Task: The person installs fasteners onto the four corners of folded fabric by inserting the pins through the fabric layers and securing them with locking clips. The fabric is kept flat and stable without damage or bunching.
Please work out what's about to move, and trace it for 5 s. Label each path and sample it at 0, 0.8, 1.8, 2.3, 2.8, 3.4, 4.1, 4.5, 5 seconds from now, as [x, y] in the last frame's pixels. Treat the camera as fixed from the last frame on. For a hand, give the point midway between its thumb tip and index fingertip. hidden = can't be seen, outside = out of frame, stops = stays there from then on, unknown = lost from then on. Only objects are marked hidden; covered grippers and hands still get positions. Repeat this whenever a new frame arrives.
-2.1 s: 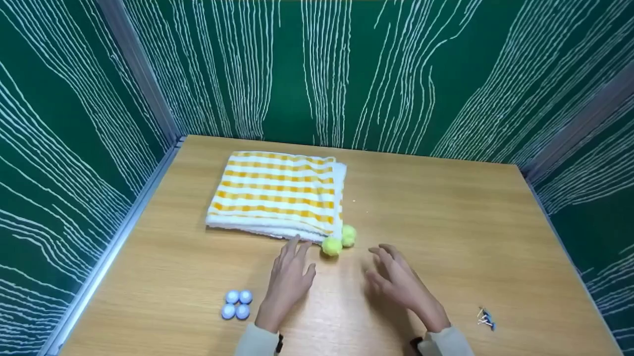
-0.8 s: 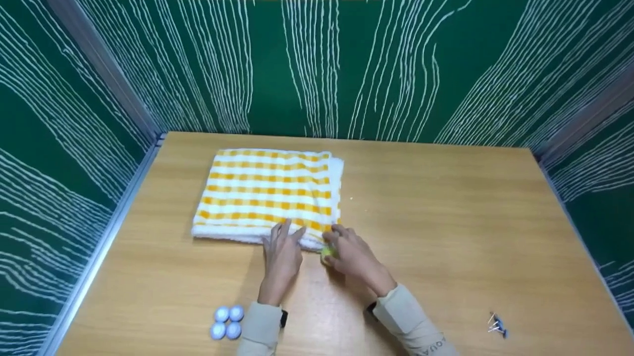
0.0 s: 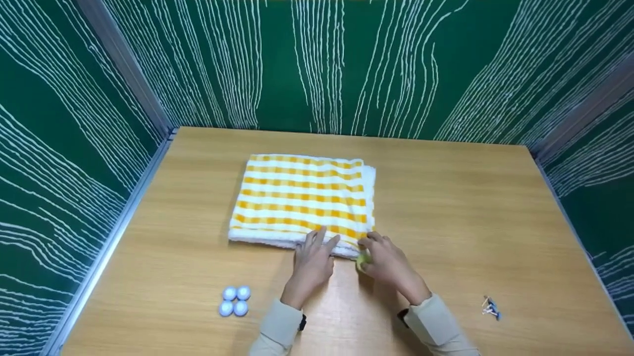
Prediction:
yellow and white checked fabric with pom-poms: [304, 203] [325, 225] [344, 250] [347, 256] [348, 256] [350, 252] stops
left hand: [348, 244] [350, 269] [333, 300] [337, 310] [339, 309] [341, 302] [352, 308] [370, 311] [400, 315]
right hand: [373, 251] [405, 282] [428, 314] [433, 324] [435, 322] [437, 315] [481, 307] [505, 315] [508, 319]

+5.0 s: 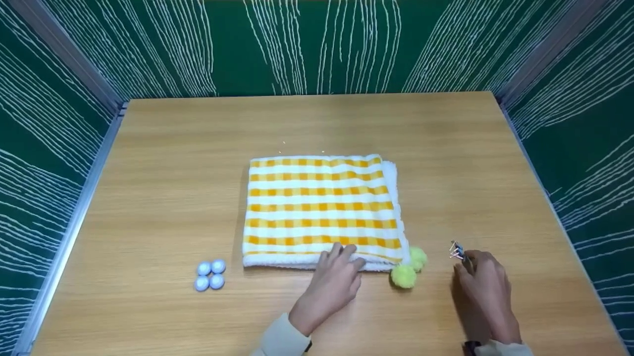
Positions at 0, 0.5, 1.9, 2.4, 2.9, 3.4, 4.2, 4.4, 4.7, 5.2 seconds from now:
small blue-headed pin: hidden hidden [458, 274] [464, 267] [456, 252] [437, 236] [396, 221] [389, 220] [382, 219] [372, 219]
left hand: [375, 266] [396, 270] [408, 273] [410, 257] [401, 235] [389, 222] [375, 212] stops
right hand: [475, 256] [473, 259] [472, 268] [472, 263] [466, 249] [447, 233] [408, 219] [401, 218] [393, 217] [383, 216]

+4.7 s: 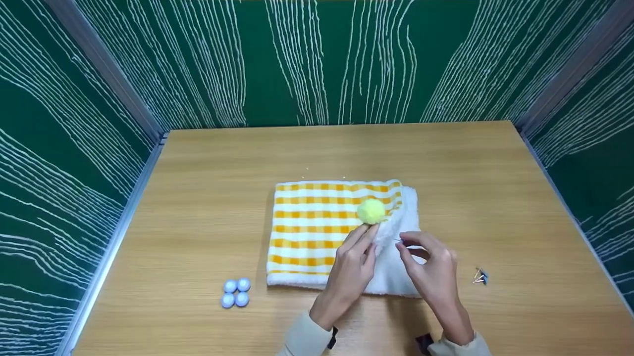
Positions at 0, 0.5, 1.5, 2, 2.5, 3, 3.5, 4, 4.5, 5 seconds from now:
small blue-headed pin: [400, 241] [391, 241] [387, 240] [391, 243] [386, 243] [389, 242] [394, 240] [389, 241] [387, 241] hidden
right hand: [412, 239] [401, 238] stops

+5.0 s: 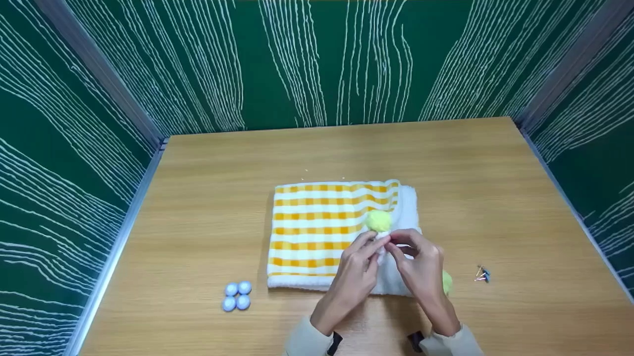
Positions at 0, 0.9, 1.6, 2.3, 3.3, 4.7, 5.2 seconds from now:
left hand: [396, 241] [403, 261] [385, 278] [354, 282] [300, 282] [260, 297] [262, 297]

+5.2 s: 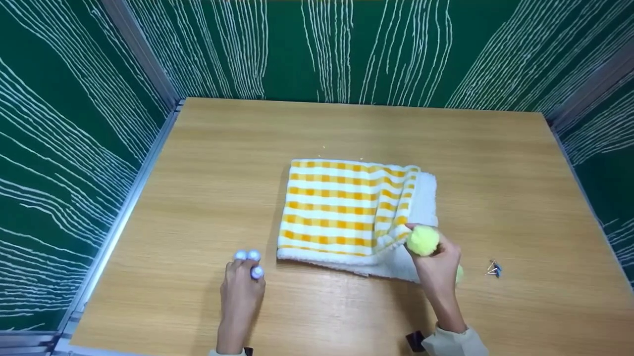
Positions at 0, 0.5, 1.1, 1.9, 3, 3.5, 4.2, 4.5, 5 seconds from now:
round pale blue locking clip: [258, 272] [265, 267] [285, 256] [316, 241] [346, 232] [365, 230] [387, 231] [391, 231] [393, 232]
left hand: [271, 268] [282, 265] [305, 250] [334, 239] [365, 232] [384, 231] [404, 232] [407, 232] [412, 233]

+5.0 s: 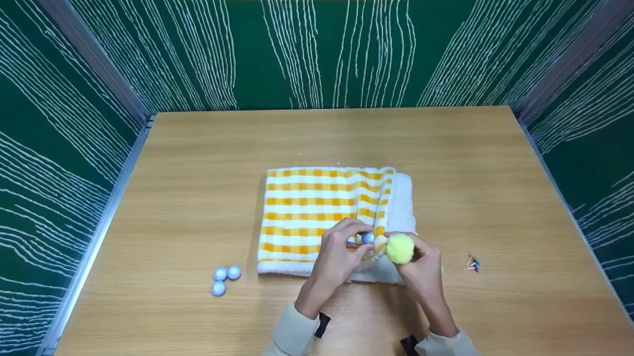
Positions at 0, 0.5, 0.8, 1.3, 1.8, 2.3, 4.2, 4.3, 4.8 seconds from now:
left hand: [388, 237] [390, 237] [391, 238] [400, 245] [382, 221] [329, 192] [340, 217] [353, 223] [396, 249]
right hand: [401, 242] [401, 242] [402, 243] [404, 240] [399, 237] [400, 240] [426, 243] [428, 244] [437, 249]

